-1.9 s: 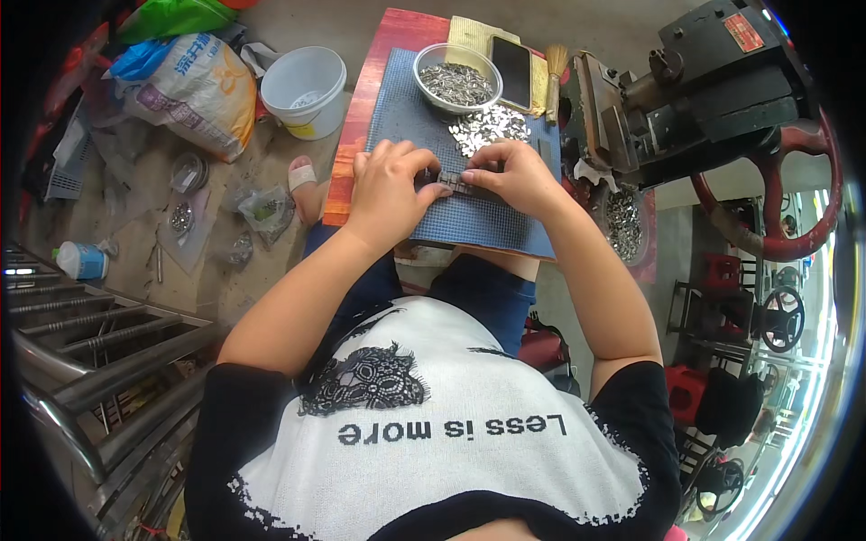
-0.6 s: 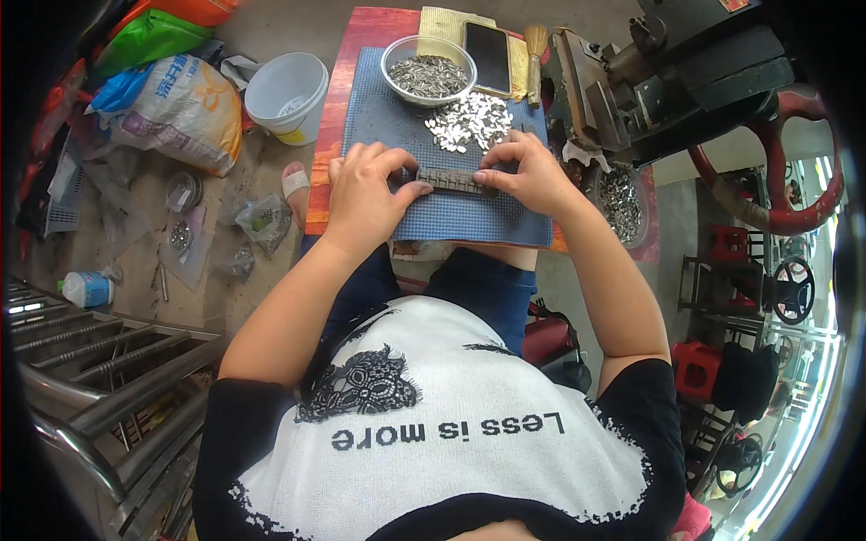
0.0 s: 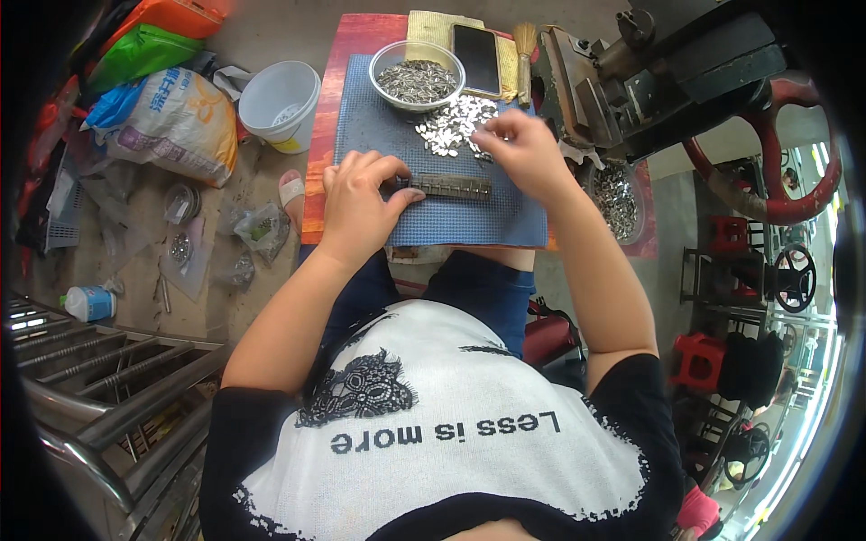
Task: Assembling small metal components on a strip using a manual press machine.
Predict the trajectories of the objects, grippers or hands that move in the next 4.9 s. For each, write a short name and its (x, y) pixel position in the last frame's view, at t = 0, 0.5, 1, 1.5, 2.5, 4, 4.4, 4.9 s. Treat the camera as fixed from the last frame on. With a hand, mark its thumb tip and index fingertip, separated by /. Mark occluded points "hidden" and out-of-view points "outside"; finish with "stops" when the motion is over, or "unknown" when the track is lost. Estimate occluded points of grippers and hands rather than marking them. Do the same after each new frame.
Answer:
slotted dark metal jig bar: (444, 187) (447, 186) (444, 192) (442, 191) (583, 108) (579, 89) (583, 109) (636, 185)
flat gray metal cover strip: hidden (521, 146) (442, 183) (442, 183) (592, 105) (588, 87) (596, 106) (646, 175)
left hand: (419, 195)/(405, 181) (415, 193)/(403, 181) (406, 181)/(404, 179) (416, 190)/(402, 178) (599, 151)/(580, 60) (599, 120)/(573, 34) (600, 156)/(563, 58) (632, 227)/(663, 134)
right hand: (473, 139)/(481, 134) (522, 167)/(536, 166) (476, 198)/(475, 177) (470, 201)/(469, 179) (603, 114)/(609, 117) (770, 194)/(780, 205) (762, 185)/(775, 194) (654, 187)/(641, 181)

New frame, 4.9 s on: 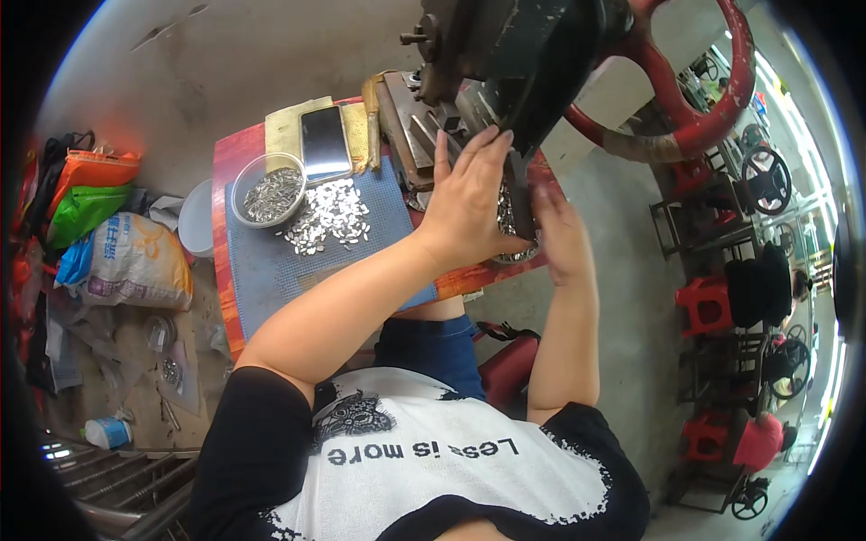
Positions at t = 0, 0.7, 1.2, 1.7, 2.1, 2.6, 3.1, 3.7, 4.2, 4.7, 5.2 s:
slotted dark metal jig bar: (518, 193) (523, 198) (370, 244) (305, 294) (290, 296) (300, 286) stops
flat gray metal cover strip: (516, 183) (419, 201) (338, 222) stops
left hand: (522, 243)/(508, 133) (409, 254)/(381, 190) (304, 218)/(300, 210) (315, 296)/(306, 280) (300, 297)/(291, 282) (319, 286)/(311, 270) (282, 234)/(283, 230) (287, 235)/(280, 231) (284, 246)/(282, 240) (307, 261)/(303, 254) (304, 264)/(299, 256)
right hand: (538, 187)/(530, 184) (533, 183)/(510, 193) (393, 251)/(393, 223) (373, 254)/(370, 243) (375, 259)/(373, 248) (277, 194)/(287, 187) (311, 251)/(305, 242) (307, 246)/(303, 233) (359, 250)/(359, 235) (371, 270)/(361, 263) (370, 275)/(357, 270)

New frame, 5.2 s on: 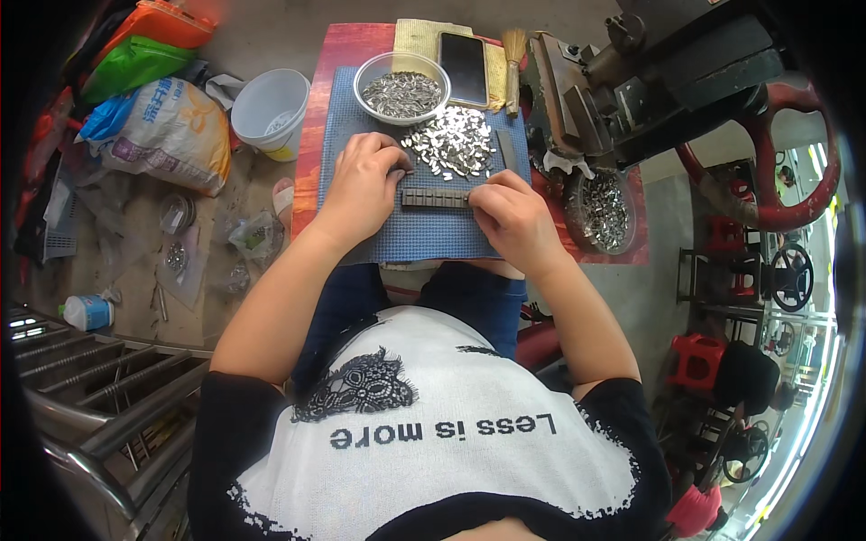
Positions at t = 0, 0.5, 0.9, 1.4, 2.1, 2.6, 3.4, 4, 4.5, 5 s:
slotted dark metal jig bar: (437, 199) (437, 199) (437, 199) (437, 199) (437, 199) (437, 199) (437, 199) (437, 199) (437, 199) (459, 204)
left hand: (404, 177)/(402, 167) (403, 194)/(399, 186) (400, 200)/(401, 191) (444, 180)/(440, 172) (404, 180)/(404, 176) (413, 201)/(408, 191) (432, 176)/(432, 165) (428, 177)/(433, 171) (429, 170)/(426, 162) (432, 200)/(431, 191)
right hand: (479, 212)/(473, 202) (487, 198)/(485, 184) (484, 184)/(482, 174) (481, 185)/(485, 176) (487, 206)/(487, 196) (473, 188)/(475, 180) (459, 178)/(462, 168) (473, 184)/(476, 177) (451, 206)/(453, 195) (477, 202)/(488, 194)

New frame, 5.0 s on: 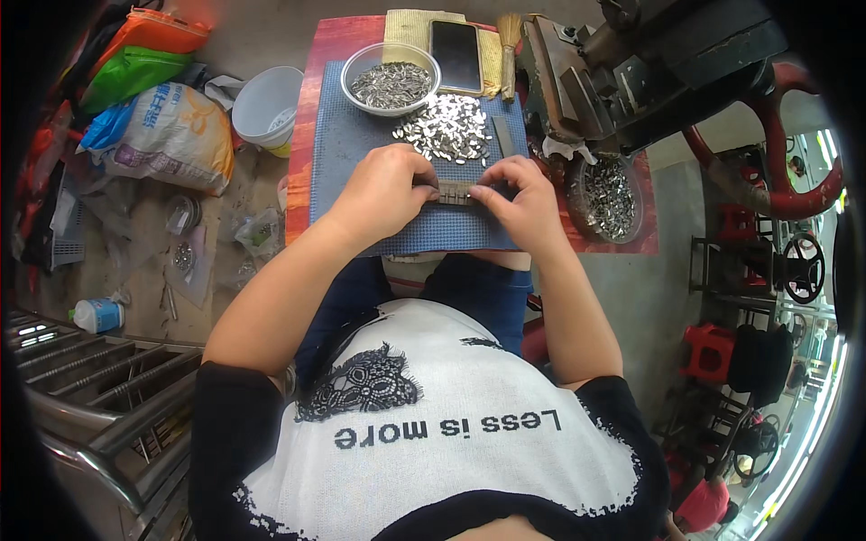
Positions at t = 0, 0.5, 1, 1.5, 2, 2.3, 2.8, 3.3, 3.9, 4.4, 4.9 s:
slotted dark metal jig bar: (452, 195) (436, 195) (438, 194) (438, 194) (438, 194) (438, 194) (438, 194) (438, 194) (408, 193) (413, 189) (423, 191)
left hand: (428, 191)/(426, 182) (396, 98)/(405, 69) (407, 91)/(405, 80) (400, 88)/(403, 83) (401, 77)/(407, 69) (402, 66)/(403, 63) (397, 73)/(380, 66) (393, 181)/(384, 173) (408, 201)/(390, 182) (407, 199)/(390, 186) (408, 202)/(393, 189)
right hand: (475, 192)/(485, 183) (473, 196)/(483, 190) (475, 153)/(485, 146) (398, 76)/(409, 88) (394, 59)/(405, 73) (390, 56)/(397, 60) (393, 65)/(401, 71) (413, 172)/(426, 168) (404, 183)/(413, 171) (422, 184)/(430, 176) (444, 186)/(449, 175)

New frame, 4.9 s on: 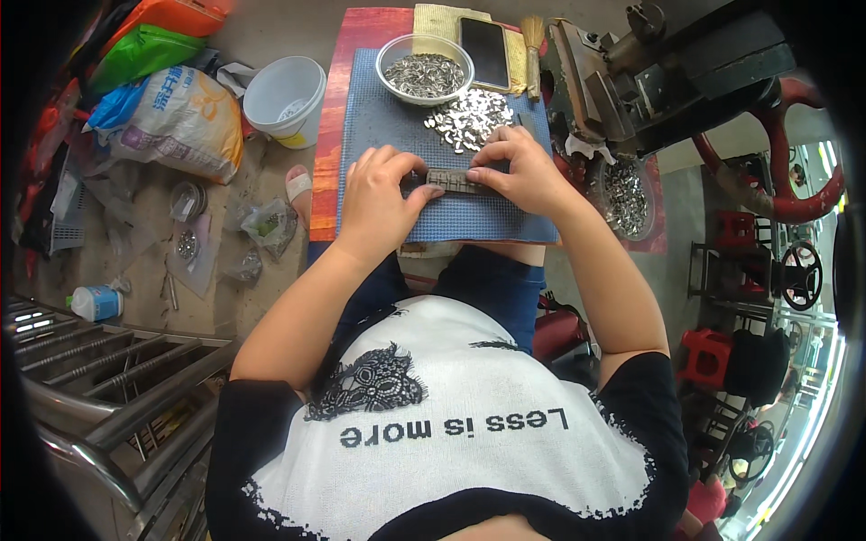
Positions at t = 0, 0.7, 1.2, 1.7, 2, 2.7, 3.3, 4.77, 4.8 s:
flat gray metal cover strip: (526, 124) (526, 124) (526, 124) (526, 124) (526, 124) (526, 124) (526, 124) (457, 181) (456, 181)
right hand: (470, 178)/(475, 167) (488, 182)/(494, 174) (492, 181)/(498, 172) (489, 117)/(496, 113) (446, 139)/(453, 132) (454, 113)/(458, 107) (456, 206)/(455, 203) (490, 197)/(486, 175) (488, 196)/(485, 175)

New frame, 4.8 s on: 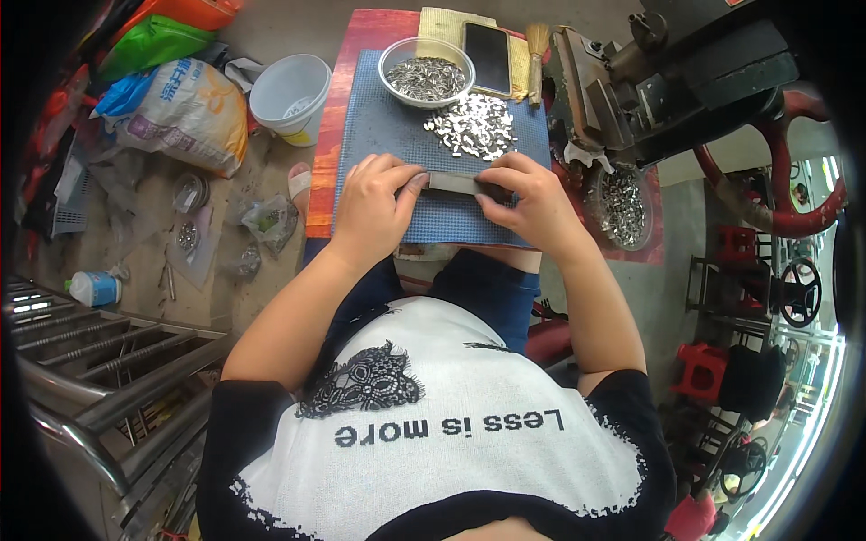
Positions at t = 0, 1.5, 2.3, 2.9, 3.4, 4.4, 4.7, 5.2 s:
slotted dark metal jig bar: (453, 191) (604, 111) (597, 98) (589, 94) (612, 115) (653, 197) (644, 191) (454, 184)
flat gray metal cover strip: (452, 183) (615, 109) (606, 96) (598, 92) (621, 113) (547, 133) (526, 140) (528, 128)
red press handwheel: (771, 160) (771, 160) (782, 149) (778, 143) (782, 151) stops
left hand: (423, 180)/(420, 175) (609, 154)/(589, 60) (610, 137)/(578, 39) (607, 129)/(575, 33) (620, 155)/(601, 48) (546, 184)/(551, 101) (533, 173)/(530, 120) (432, 187)/(426, 164)
right hand: (484, 199)/(481, 178) (633, 109)/(630, 112) (793, 203)/(810, 223) (779, 192)/(788, 199) (755, 193)/(772, 219) (663, 201)/(644, 198) (654, 194)/(636, 183) (487, 171)/(490, 154)

